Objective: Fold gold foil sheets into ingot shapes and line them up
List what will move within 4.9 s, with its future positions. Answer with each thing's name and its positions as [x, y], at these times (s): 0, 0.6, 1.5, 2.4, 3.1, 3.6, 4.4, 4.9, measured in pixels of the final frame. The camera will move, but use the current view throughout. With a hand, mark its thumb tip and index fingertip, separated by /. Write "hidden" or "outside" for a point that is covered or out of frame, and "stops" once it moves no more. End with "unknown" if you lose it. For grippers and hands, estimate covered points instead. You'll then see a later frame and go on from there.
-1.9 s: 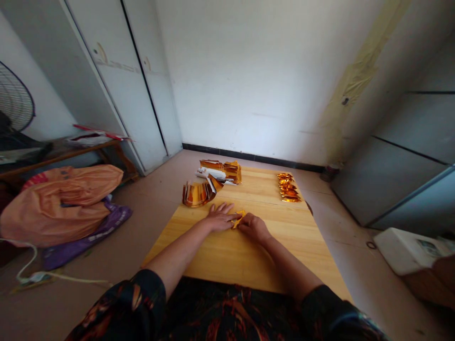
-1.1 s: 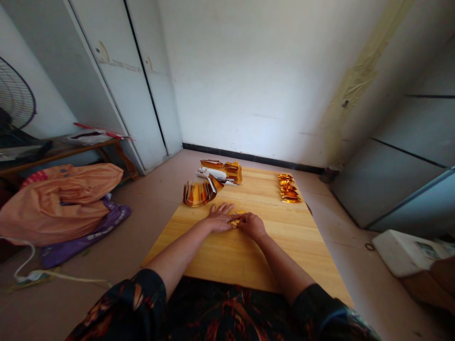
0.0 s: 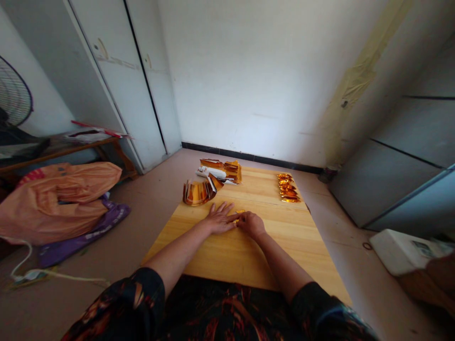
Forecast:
left hand: [238, 224]/[241, 215] [236, 225]/[241, 214] [235, 224]/[241, 215] [234, 232]/[235, 228] [236, 228]/[232, 226] [236, 225]/[231, 227] [232, 221]/[234, 223] [229, 218]/[233, 218]
right hand: [240, 220]/[239, 222] [243, 221]/[242, 222] [246, 221]/[241, 217] [246, 227]/[244, 229] [244, 229]/[245, 230] [242, 228]/[246, 230] [248, 222]/[245, 223] [249, 218]/[245, 219]

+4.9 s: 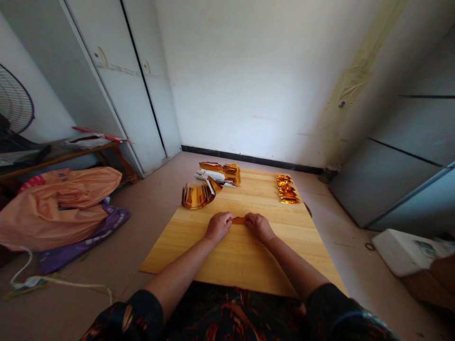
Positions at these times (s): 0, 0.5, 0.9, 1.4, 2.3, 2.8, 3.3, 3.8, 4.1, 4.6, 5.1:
right hand: [248, 221]/[245, 222] [246, 219]/[244, 222] [246, 218]/[243, 217] [244, 217]/[246, 220] [246, 219]/[246, 220] [246, 218]/[247, 220] [245, 218]/[246, 220] [240, 222]/[242, 224] stops

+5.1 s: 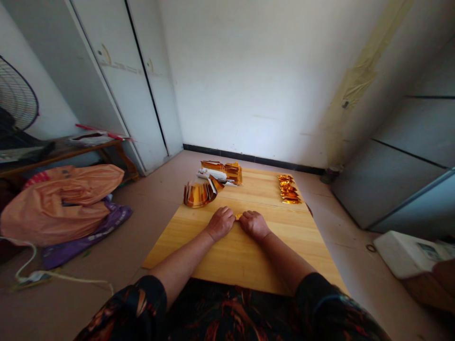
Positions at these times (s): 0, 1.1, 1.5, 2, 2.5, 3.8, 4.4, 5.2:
left hand: [234, 217]/[232, 222] [234, 220]/[234, 224] [237, 220]/[237, 222] [236, 220]/[235, 224] [234, 223]/[236, 225] [226, 225]/[228, 226] stops
right hand: [241, 220]/[243, 223] [249, 221]/[245, 223] [246, 220]/[245, 221] [245, 219]/[246, 222] [246, 219]/[246, 222] [234, 221]/[239, 217] [237, 222]/[240, 216] [252, 221]/[251, 220]

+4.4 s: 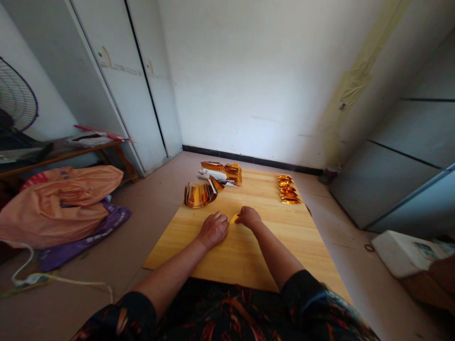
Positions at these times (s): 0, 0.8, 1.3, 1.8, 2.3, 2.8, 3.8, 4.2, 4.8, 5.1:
left hand: [227, 226]/[226, 229] [228, 226]/[226, 229] [233, 219]/[236, 220] [233, 217]/[235, 220] [230, 215]/[232, 219] [228, 215]/[233, 216] [240, 214]/[238, 218] stops
right hand: [237, 223]/[240, 216] [251, 221]/[251, 220] [251, 220]/[249, 219] [245, 217]/[243, 216] [242, 217]/[242, 219] [242, 218]/[242, 220] [244, 214]/[243, 216] stops

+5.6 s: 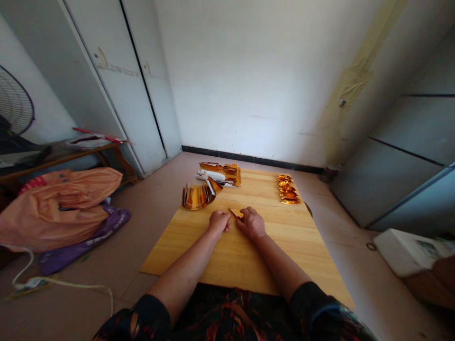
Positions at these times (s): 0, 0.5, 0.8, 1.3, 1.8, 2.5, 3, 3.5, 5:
left hand: [231, 215]/[230, 218] [226, 216]/[231, 205] [227, 218]/[234, 208] [232, 217]/[235, 208] [233, 216]/[235, 206] [236, 217]/[235, 204] [236, 216]/[234, 205] [237, 216]/[239, 212] [236, 217]/[236, 212]
right hand: [239, 220]/[240, 214] [244, 220]/[246, 215] [248, 220]/[248, 215] [240, 216]/[239, 215] [238, 215]/[238, 217] [241, 212]/[241, 215] [245, 215]/[242, 211] [248, 216]/[247, 218] [246, 216]/[247, 220]

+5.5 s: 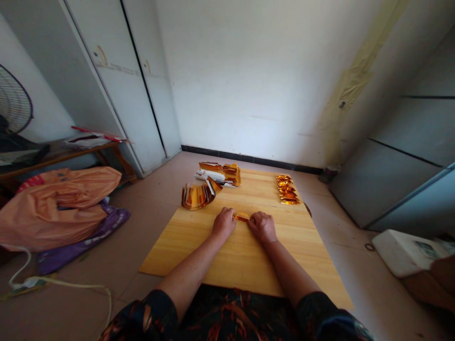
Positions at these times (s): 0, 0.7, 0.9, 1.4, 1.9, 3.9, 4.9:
folded gold foil ingot: [242, 218] [262, 218] [283, 211] [291, 203] stops
white-backed gold foil sheet: hidden hidden hidden hidden hidden [197, 192] [218, 187]
left hand: [232, 218]/[235, 213] [240, 221]/[246, 215] [240, 222]/[245, 218] [239, 222]/[244, 221] [239, 223]/[244, 222] [200, 201]/[203, 201] [212, 194]/[213, 191]
right hand: [251, 219]/[252, 222] [272, 216]/[271, 220] [292, 211]/[291, 215] [298, 205]/[299, 209] [296, 205]/[297, 205] [242, 224]/[242, 228] [243, 221]/[241, 224]

